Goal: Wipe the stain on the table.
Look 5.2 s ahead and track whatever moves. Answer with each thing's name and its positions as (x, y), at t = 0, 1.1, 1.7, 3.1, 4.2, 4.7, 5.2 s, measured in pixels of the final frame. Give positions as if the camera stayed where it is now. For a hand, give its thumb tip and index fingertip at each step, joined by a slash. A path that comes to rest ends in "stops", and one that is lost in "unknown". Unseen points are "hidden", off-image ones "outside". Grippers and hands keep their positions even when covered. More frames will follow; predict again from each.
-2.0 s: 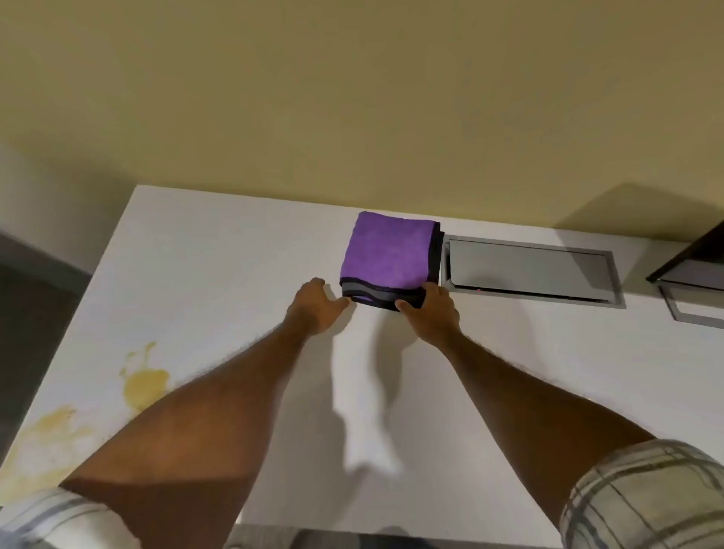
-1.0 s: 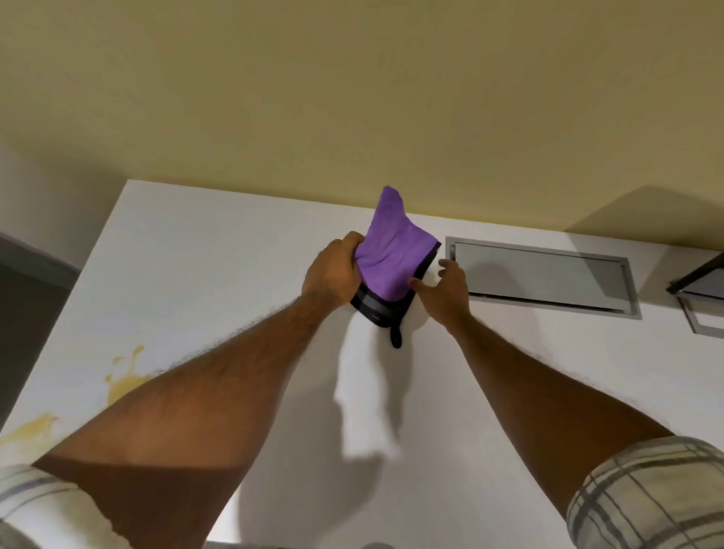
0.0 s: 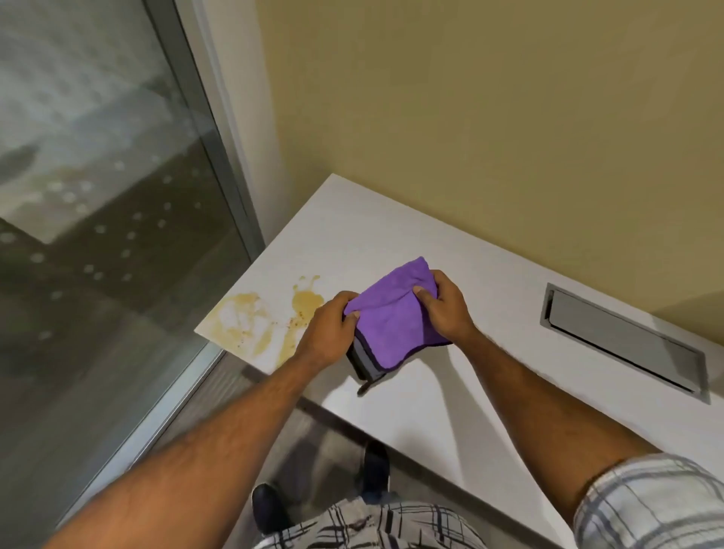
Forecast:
purple rag with black trim: (395, 317) (309, 340) (314, 338) (311, 328) (310, 332) (310, 336) (303, 326)
left hand: (355, 309)/(363, 300) (265, 350)/(267, 325) (229, 351)/(225, 331) (200, 368)/(185, 353) (172, 384)/(157, 375) (178, 370)/(162, 365) (190, 354)/(176, 354)
right hand: (417, 287)/(416, 282) (317, 318)/(331, 297) (273, 345)/(301, 317) (279, 334)/(290, 315) (286, 340)/(294, 325) (297, 351)/(298, 334) (299, 351)/(296, 340)

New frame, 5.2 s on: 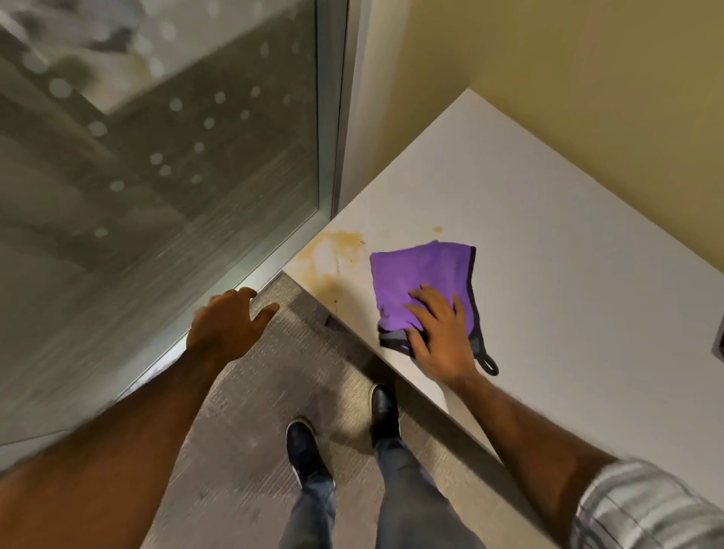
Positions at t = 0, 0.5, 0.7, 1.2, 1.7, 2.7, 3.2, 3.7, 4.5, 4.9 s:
purple rag with black trim: (425, 297) (428, 233) (435, 250) (400, 223) (422, 200) (407, 253) (345, 237) (348, 220) (340, 274) (344, 281)
left hand: (279, 302)/(254, 293) (281, 305)/(252, 297) (281, 304)/(254, 295) (277, 303)/(253, 283) (267, 311)/(244, 287) (252, 332)/(230, 309) (253, 348)/(233, 326) (244, 354)/(224, 332) (248, 354)/(228, 334) (249, 352)/(229, 328)
right hand: (410, 325)/(404, 309) (402, 255)/(401, 241) (427, 273)/(423, 256) (380, 247)/(384, 239) (381, 219)/(386, 196) (378, 273)/(388, 240) (334, 268)/(326, 246) (309, 243)/(326, 212) (346, 314)/(340, 297) (309, 313)/(324, 253)

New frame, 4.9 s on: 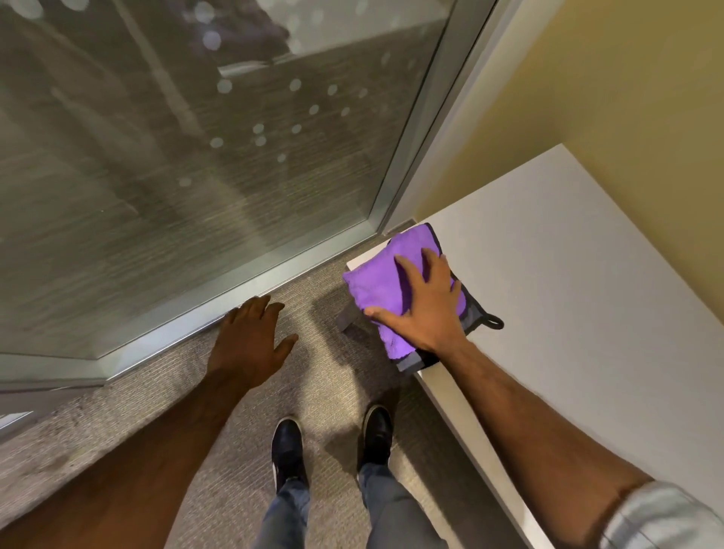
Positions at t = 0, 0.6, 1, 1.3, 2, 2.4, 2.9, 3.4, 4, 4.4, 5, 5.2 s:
purple rag with black trim: (408, 292) (440, 337) (432, 274) (453, 354) (453, 228) (399, 246) (378, 280) (407, 315) (474, 400) (512, 375) (481, 257) (471, 233)
left hand: (295, 334)/(278, 305) (303, 333)/(287, 305) (298, 334)/(281, 309) (300, 328)/(283, 305) (301, 312)/(282, 275) (294, 314)/(274, 281) (284, 322)/(266, 287) (299, 332)/(280, 296) (347, 338)/(327, 301) (349, 328)/(331, 288) (347, 333)/(330, 295) (340, 328)/(322, 290)
right hand: (367, 313)/(394, 260) (415, 338)/(429, 303) (397, 273)/(412, 247) (427, 364)/(432, 328) (421, 217)/(434, 206) (349, 237)/(377, 248) (352, 316)/(344, 305) (391, 365)/(377, 343) (469, 435)/(456, 407) (492, 373)/(498, 355) (436, 255)/(474, 225) (431, 237)/(461, 208)

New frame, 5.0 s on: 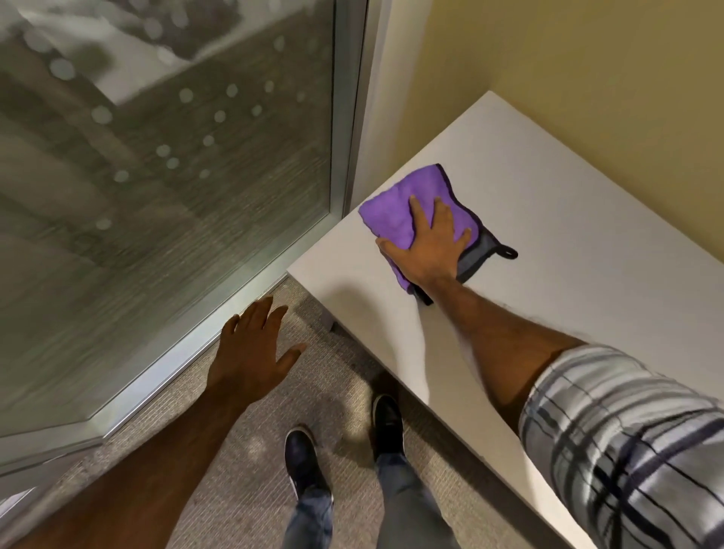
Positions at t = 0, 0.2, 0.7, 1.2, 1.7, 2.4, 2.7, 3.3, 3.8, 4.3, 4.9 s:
purple rag with black trim: (425, 229) (411, 207) (352, 235) (371, 309) (474, 363) (439, 290) (439, 232) (364, 213) (328, 285) (390, 345) (424, 359)
left hand: (301, 341)/(280, 305) (292, 338)/(271, 303) (279, 330)/(255, 300) (287, 358)/(267, 327) (300, 363)/(279, 327) (315, 332)/(294, 288) (304, 312)/(281, 272) (277, 314)/(254, 278) (278, 356)/(259, 323) (339, 360)/(321, 344) (414, 350)/(416, 335)
right hand: (379, 238)/(413, 198) (371, 220)/(396, 183) (322, 269)/(327, 226) (352, 344)/(346, 306) (448, 370)/(455, 337) (410, 290)/(421, 265) (412, 234)/(425, 214) (342, 232)/(346, 209) (312, 319)/(306, 300) (358, 376)/(362, 355) (429, 378)/(468, 334)

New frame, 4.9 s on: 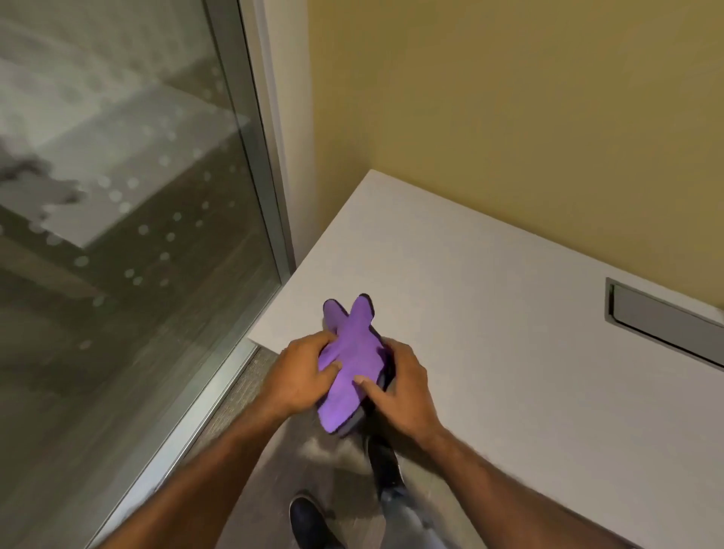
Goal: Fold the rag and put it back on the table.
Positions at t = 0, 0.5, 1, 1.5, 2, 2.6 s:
purple rag with black trim: (352, 364) (393, 329) (488, 278) (586, 269) (588, 277) (568, 272)
left hand: (342, 360)/(343, 350) (364, 314)/(384, 304) (468, 227)/(468, 171) (552, 242)/(543, 243) (558, 257)/(555, 242) (565, 285)/(555, 264)
right hand: (356, 376)/(380, 340) (397, 335)/(413, 293) (518, 293)/(521, 264) (640, 259)/(631, 251) (621, 286)/(627, 267) (572, 289)/(583, 273)

